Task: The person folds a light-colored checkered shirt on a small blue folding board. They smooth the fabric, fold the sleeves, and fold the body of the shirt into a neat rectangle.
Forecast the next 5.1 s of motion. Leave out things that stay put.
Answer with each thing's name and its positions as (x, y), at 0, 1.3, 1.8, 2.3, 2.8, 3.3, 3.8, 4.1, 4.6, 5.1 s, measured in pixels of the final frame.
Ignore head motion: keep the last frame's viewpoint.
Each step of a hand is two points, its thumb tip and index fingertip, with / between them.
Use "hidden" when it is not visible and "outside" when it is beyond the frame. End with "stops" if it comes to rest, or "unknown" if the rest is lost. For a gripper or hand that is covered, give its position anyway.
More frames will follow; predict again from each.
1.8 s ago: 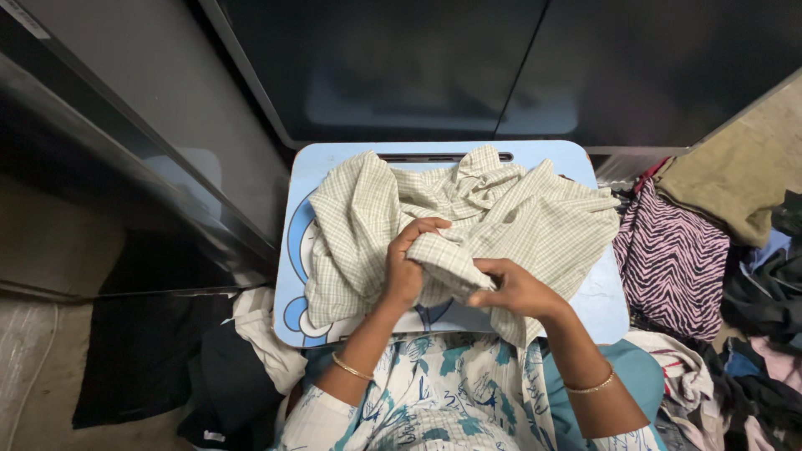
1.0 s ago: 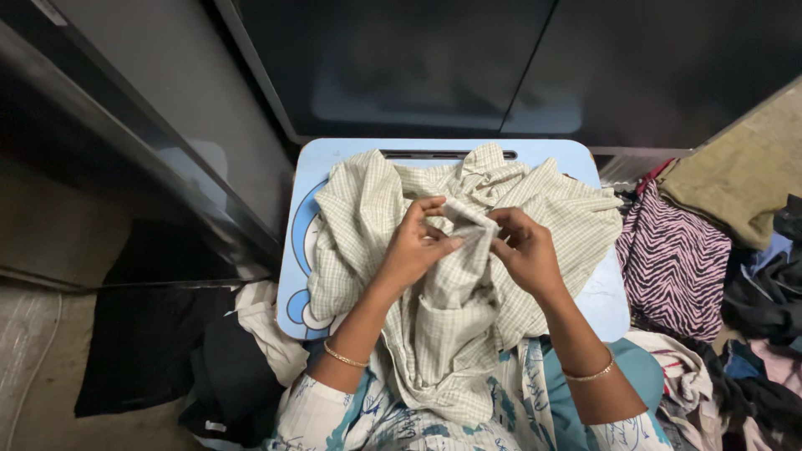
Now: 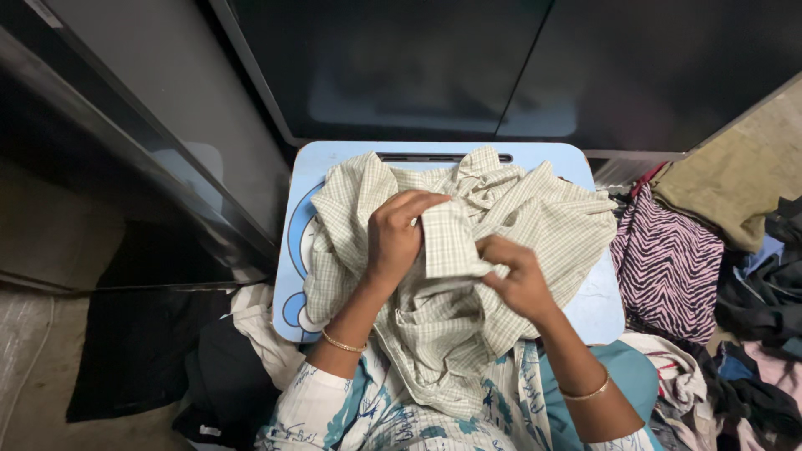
light checkered shirt: (456, 257) (458, 252) (460, 234) (438, 205) (426, 207) (434, 207) (432, 177) (432, 208) (435, 206) (441, 207)
left hand: (433, 212)/(442, 198) (378, 306)/(378, 292) (413, 232)/(422, 211) (361, 210)/(355, 183) (384, 294)/(387, 265) (356, 252)/(370, 232) (363, 203)/(364, 162) (427, 274)/(413, 249) (417, 272)/(405, 255) (419, 266)/(417, 258)
right hand: (477, 275)/(485, 268) (495, 304)/(496, 250) (520, 221)/(534, 195) (541, 166)/(550, 142) (445, 335)/(442, 299) (540, 282)/(526, 264) (573, 219)/(574, 210) (471, 280)/(474, 258) (469, 275)/(475, 257) (479, 270)/(482, 257)

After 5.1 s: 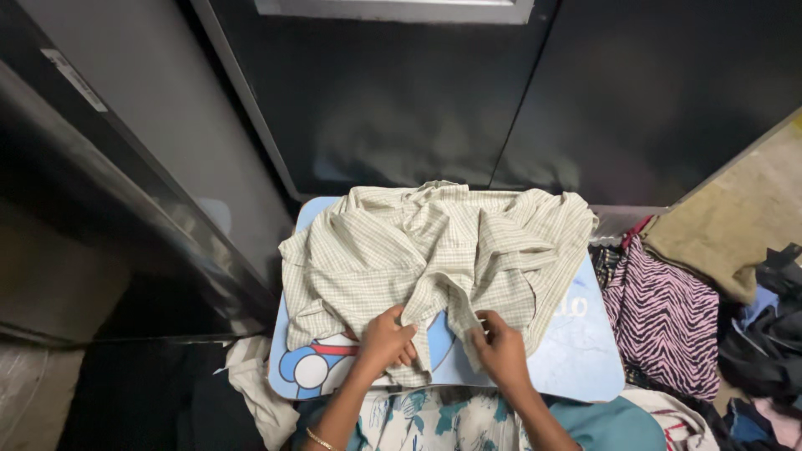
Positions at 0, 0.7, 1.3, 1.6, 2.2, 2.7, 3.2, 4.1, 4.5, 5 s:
light checkered shirt: (434, 268) (428, 282) (459, 297) (461, 322) (438, 309) (441, 309) (432, 308) (426, 303) (416, 301) (423, 304)
left hand: (414, 326)/(412, 319) (391, 320)/(415, 290) (389, 283)/(406, 272) (370, 326)/(373, 327) (421, 298)/(424, 287) (437, 300)/(441, 291) (433, 285)/(427, 275) (408, 282)/(425, 258) (365, 261)/(365, 233) (381, 301)/(371, 272)
right hand: (472, 330)/(475, 317) (481, 349)/(479, 328) (623, 316)/(623, 306) (603, 307)/(610, 273) (544, 297)/(547, 285) (536, 300)/(537, 292) (448, 353)/(434, 329) (502, 332)/(506, 311) (509, 288)/(523, 259) (553, 302)/(558, 283)

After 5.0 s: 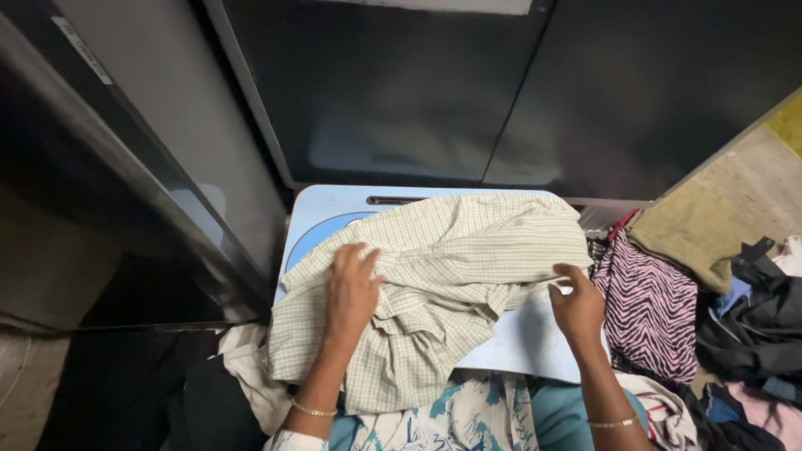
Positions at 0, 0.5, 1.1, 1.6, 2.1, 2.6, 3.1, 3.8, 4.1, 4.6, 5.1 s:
left hand: (382, 282)/(373, 253) (397, 287)/(395, 248) (405, 284)/(405, 263) (403, 273)/(408, 268) (387, 297)/(378, 258) (383, 257)/(378, 246) (418, 256)/(415, 239) (410, 282)/(402, 260) (403, 262)/(403, 257) (404, 267)/(396, 267) (388, 281)/(377, 271)
right hand: (551, 286)/(557, 268) (606, 270)/(607, 261) (475, 300)/(477, 271) (477, 293)/(474, 275) (480, 289)/(463, 268) (425, 308)/(433, 268) (429, 286)/(445, 265) (466, 269)/(468, 265) (469, 267)/(479, 264) (465, 269)/(467, 274) (458, 289)/(463, 264)

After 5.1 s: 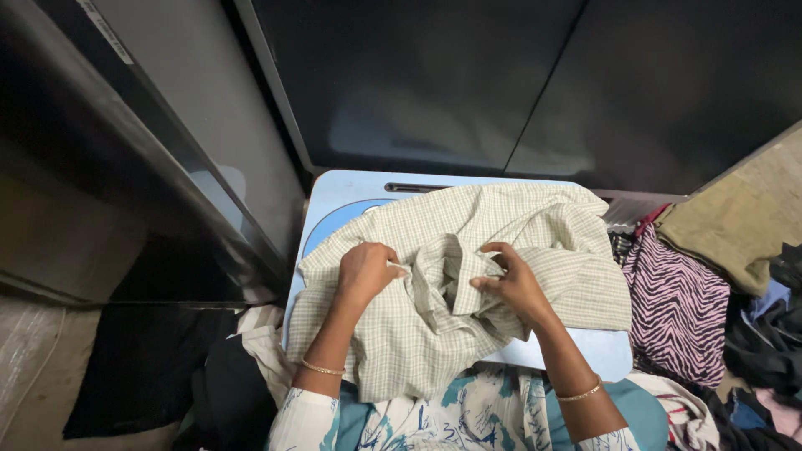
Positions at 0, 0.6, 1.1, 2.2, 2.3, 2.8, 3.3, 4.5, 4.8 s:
left hand: (405, 270)/(395, 259) (393, 251)/(420, 235) (427, 265)/(457, 253) (450, 255)/(448, 237) (451, 254)/(451, 239) (455, 280)/(457, 259) (449, 276)/(437, 266) (461, 278)/(453, 279) (457, 277)/(448, 268)
right hand: (476, 282)/(482, 257) (482, 277)/(479, 265) (480, 266)/(473, 253) (453, 284)/(467, 245) (463, 273)/(474, 249) (475, 284)/(492, 261) (474, 284)/(490, 269) (473, 279)/(475, 275) (463, 292)/(458, 270)

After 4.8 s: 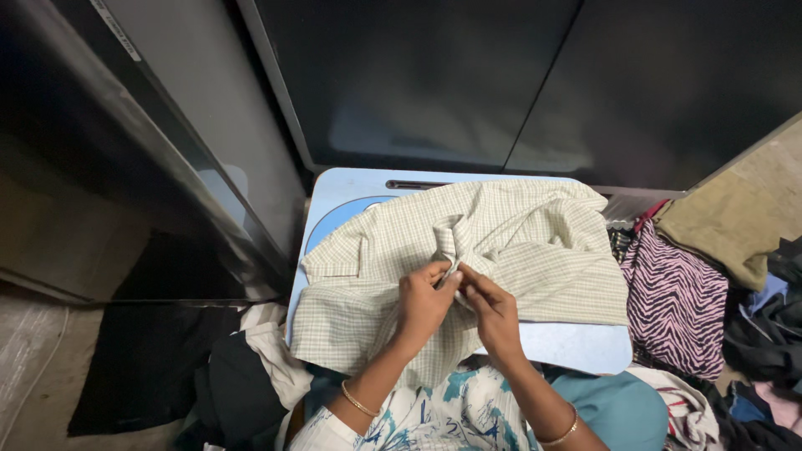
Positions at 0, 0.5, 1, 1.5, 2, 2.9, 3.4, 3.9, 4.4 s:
light checkered shirt: (454, 271) (451, 272) (455, 270) (464, 277) (466, 278) (467, 275) (467, 272) (466, 267) (458, 166)
left hand: (459, 273)/(450, 265) (440, 251)/(436, 250) (416, 221)/(415, 220) (481, 281)/(488, 276) (447, 286)/(452, 270) (469, 314)/(458, 305) (469, 306)/(455, 310) (406, 272)/(411, 263) unknown
right hand: (464, 288)/(459, 266) (463, 305)/(466, 288) (458, 329)/(451, 309) (503, 303)/(506, 236) (525, 264)/(545, 236) (527, 253)/(551, 226) (534, 261)/(558, 232) (545, 268)/(570, 239) (588, 205)/(613, 210)

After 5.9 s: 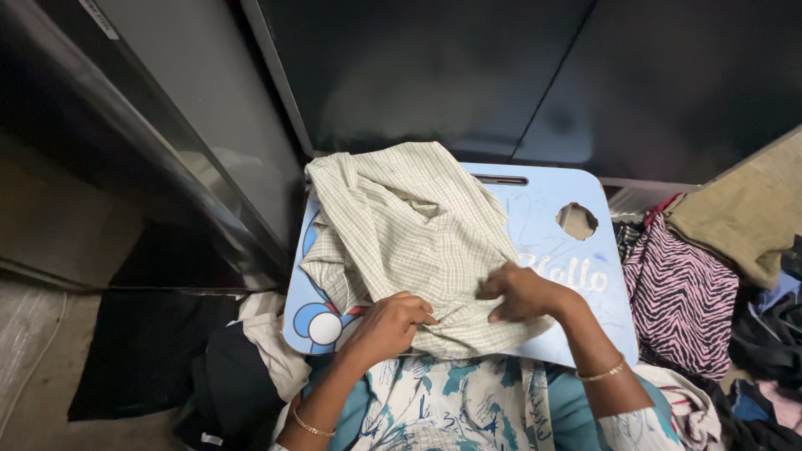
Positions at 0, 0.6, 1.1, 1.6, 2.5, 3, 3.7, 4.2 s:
left hand: (409, 324)/(431, 321) (473, 345)/(458, 332) (468, 346)/(460, 327) (452, 338)/(455, 319) (462, 333)/(458, 319) (467, 313)/(467, 299) (462, 325)/(477, 320) (448, 281)/(454, 278)
right hand: (493, 322)/(480, 297) (513, 340)/(511, 324) (496, 319)/(500, 311) (503, 334)/(508, 321) (531, 328)/(534, 319) (543, 336)/(548, 324) (505, 345)/(509, 316) (570, 313)/(559, 303)

